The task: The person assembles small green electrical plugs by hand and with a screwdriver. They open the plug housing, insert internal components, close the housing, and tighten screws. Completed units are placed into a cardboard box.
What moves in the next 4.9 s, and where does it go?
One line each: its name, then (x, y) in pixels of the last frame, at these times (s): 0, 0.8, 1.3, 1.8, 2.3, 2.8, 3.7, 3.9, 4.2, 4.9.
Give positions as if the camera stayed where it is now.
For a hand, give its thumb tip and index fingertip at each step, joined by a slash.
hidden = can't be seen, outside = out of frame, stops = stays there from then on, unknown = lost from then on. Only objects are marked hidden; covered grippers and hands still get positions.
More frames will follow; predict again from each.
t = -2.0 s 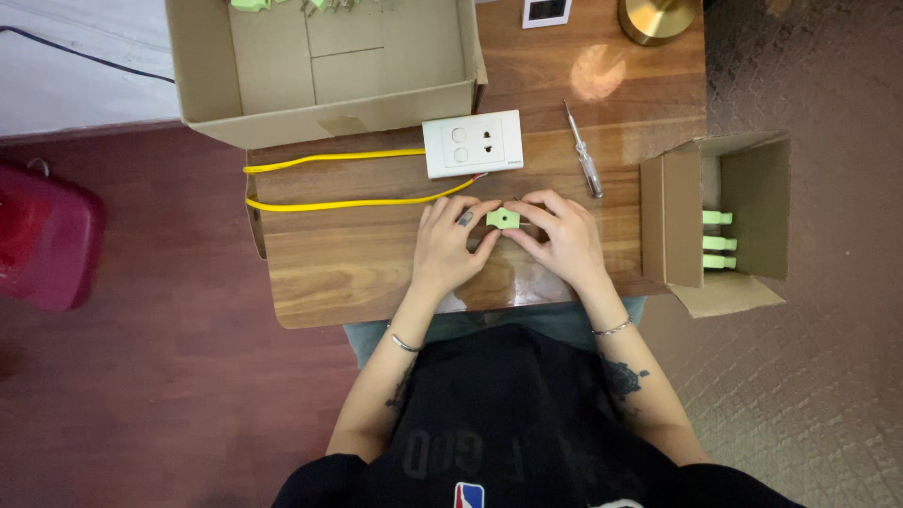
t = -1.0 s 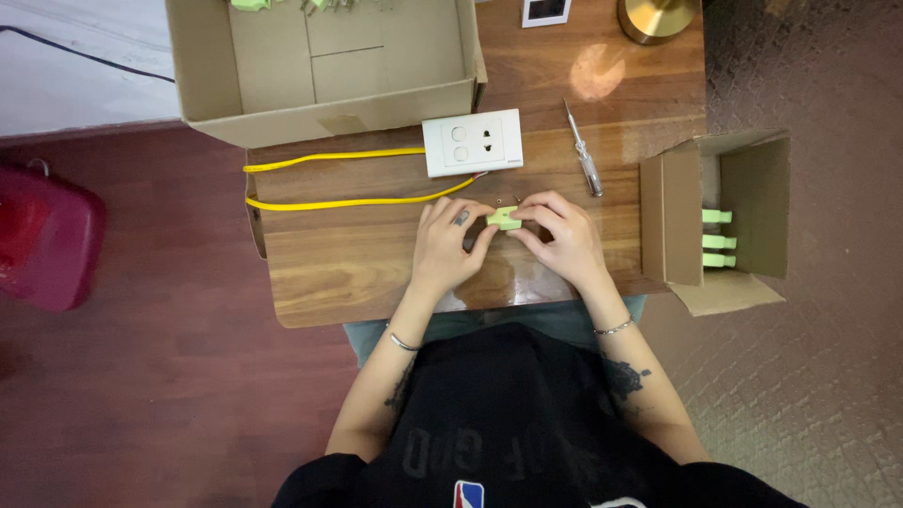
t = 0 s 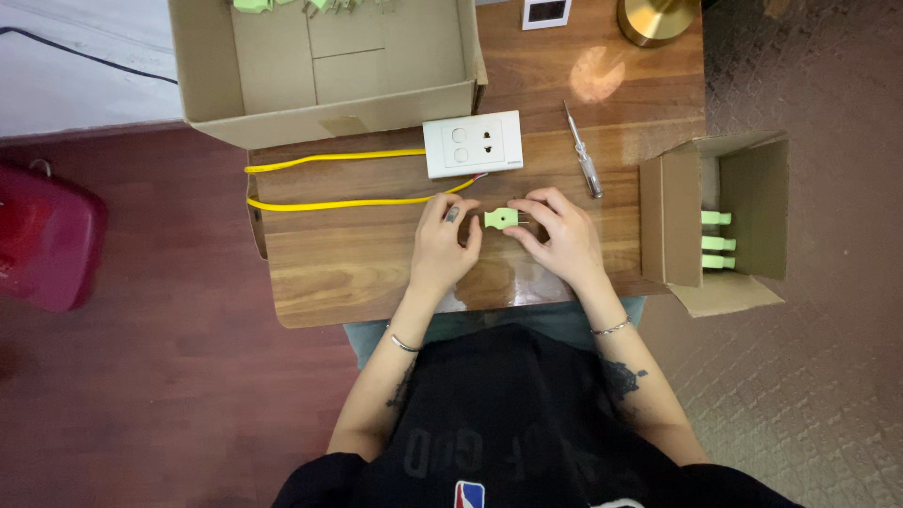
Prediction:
left hand: (474, 218)/(479, 205) (475, 211)/(476, 210) (490, 218)/(490, 216) (502, 225)/(501, 217) (498, 228)/(501, 222) (501, 229)/(497, 223) (494, 229)/(501, 224) (495, 229)/(499, 225) (496, 225)/(499, 223) (505, 229)/(505, 206)

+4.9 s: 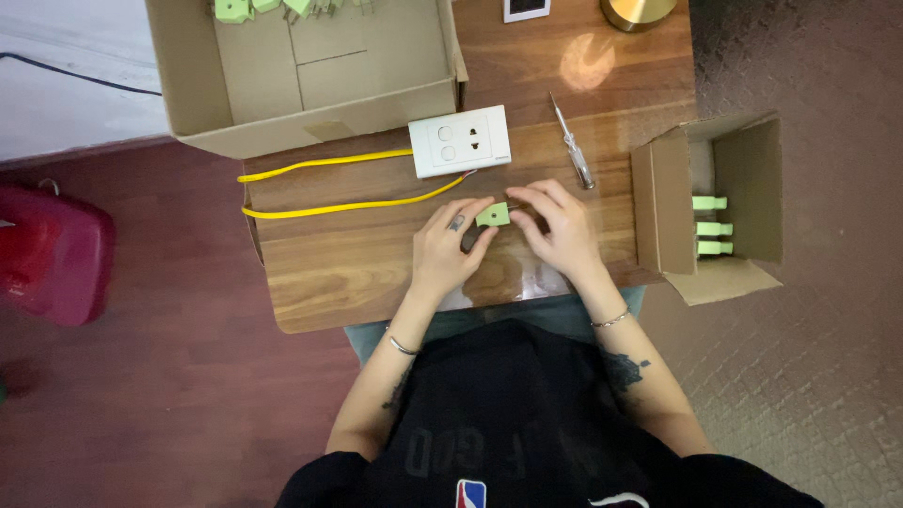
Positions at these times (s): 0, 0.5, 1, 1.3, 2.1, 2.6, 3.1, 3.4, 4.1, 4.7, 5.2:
clear-handled screwdriver: (571, 144) (568, 143) (570, 164) (559, 214) (529, 209) (527, 211) (525, 216) (544, 193) (572, 142) stops
right hand: (512, 213)/(509, 194) (560, 145)/(570, 105) (581, 161)/(559, 137) (527, 202)/(525, 194) (495, 210)/(501, 209) (496, 210)/(499, 211) (492, 214)/(496, 215) (517, 200)/(519, 187) (576, 163)/(582, 147) (505, 224)/(507, 201) (501, 236)/(506, 212)

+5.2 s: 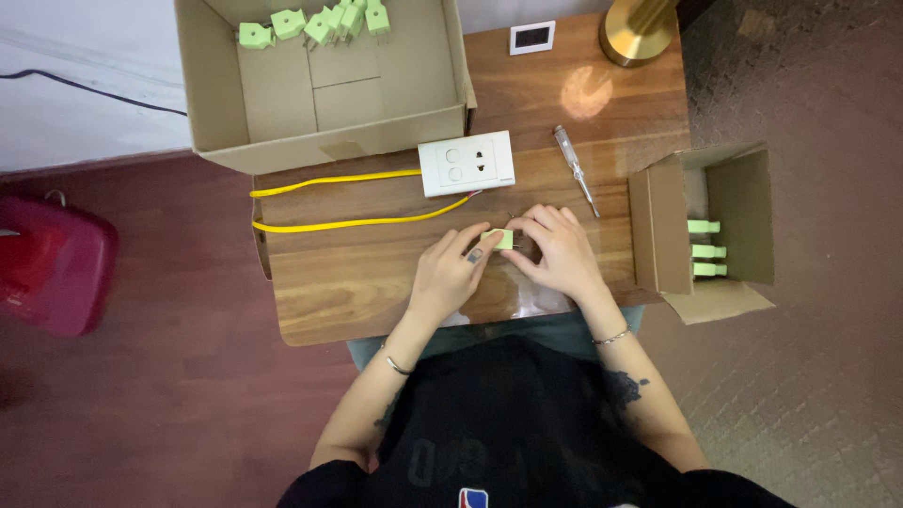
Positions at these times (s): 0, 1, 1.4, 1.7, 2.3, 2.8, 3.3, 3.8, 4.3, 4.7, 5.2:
green electrical plug: (499, 238) (490, 213) (489, 212) (489, 214) (490, 216) (491, 215) (493, 218) (490, 218) (485, 210) stops
clear-handled screwdriver: (576, 168) (576, 168) (576, 168) (576, 168) (576, 168) (576, 168) (576, 168) (576, 168) (576, 166) (571, 168) (553, 221)
left hand: (485, 250)/(498, 238) (488, 227)/(487, 214) (487, 228)/(486, 214) (490, 228)/(488, 215) (490, 233)/(490, 216) (490, 233)/(492, 214) (492, 234)/(493, 218) (486, 230)/(489, 218) (481, 222)/(484, 210) stops
right hand: (504, 254)/(509, 231) (513, 220)/(516, 211) (514, 215)/(517, 215) (499, 220)/(502, 221) (497, 222)/(503, 221) (496, 223)/(504, 221) (495, 221)/(506, 218) (521, 206)/(518, 202) (564, 161)/(574, 140) (560, 171)/(566, 153) (558, 230)/(563, 221)

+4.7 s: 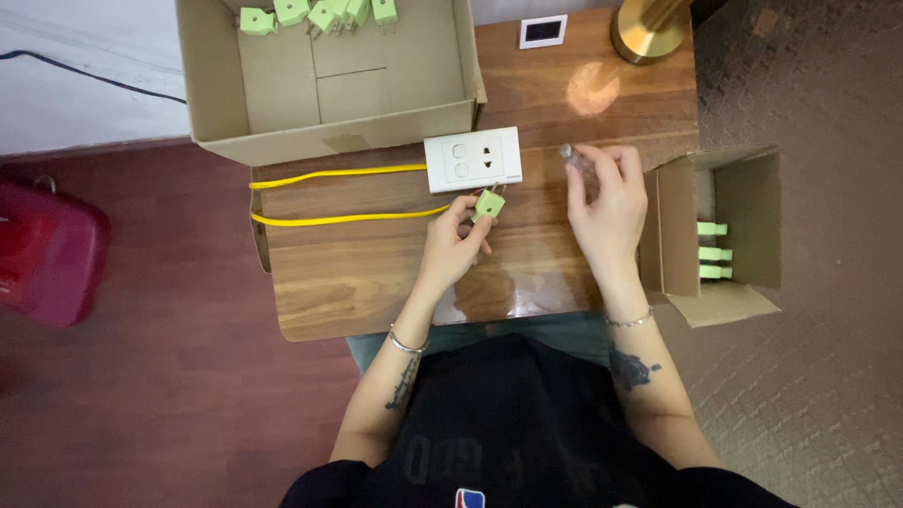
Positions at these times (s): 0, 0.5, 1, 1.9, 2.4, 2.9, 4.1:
clear-handled screwdriver: (581, 167) (562, 220) (540, 232) (536, 234) (535, 231) stops
right hand: (570, 170)/(577, 152) (567, 230)/(572, 221) (549, 241)/(549, 236) (540, 245)/(540, 237) (540, 238)/(543, 219) (538, 242)/(536, 224) (538, 243)/(539, 217)

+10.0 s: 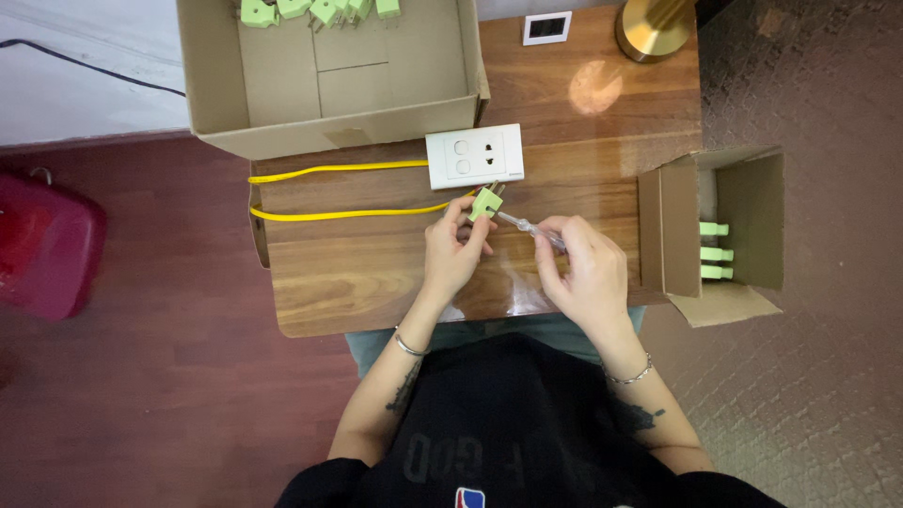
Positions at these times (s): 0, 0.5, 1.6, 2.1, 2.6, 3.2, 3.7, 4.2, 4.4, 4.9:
green electrical plug: (485, 205) (485, 203) (486, 205) (486, 205) (481, 205) (490, 209) (490, 212) (488, 218) (490, 220) (516, 229)
clear-handled screwdriver: (532, 230) (529, 229) (527, 229) (531, 225) (524, 227) (532, 238) (580, 200) (564, 188) stops
left hand: (483, 217)/(482, 205) (482, 217)/(481, 204) (482, 218)/(483, 204) (479, 217)/(481, 206) (476, 218)/(480, 208) (485, 222)/(487, 209) (485, 224)/(483, 214) (481, 225)/(484, 218) (484, 229)/(484, 218) (519, 239)/(512, 229)
right hand: (540, 238)/(541, 231) (536, 244)/(538, 230) (524, 231)/(539, 232) (535, 236)/(540, 227) (525, 232)/(537, 231) (535, 247)/(542, 243) (586, 212)/(598, 209) (560, 212)/(571, 208) (555, 211)/(573, 206) (585, 182)/(592, 179)

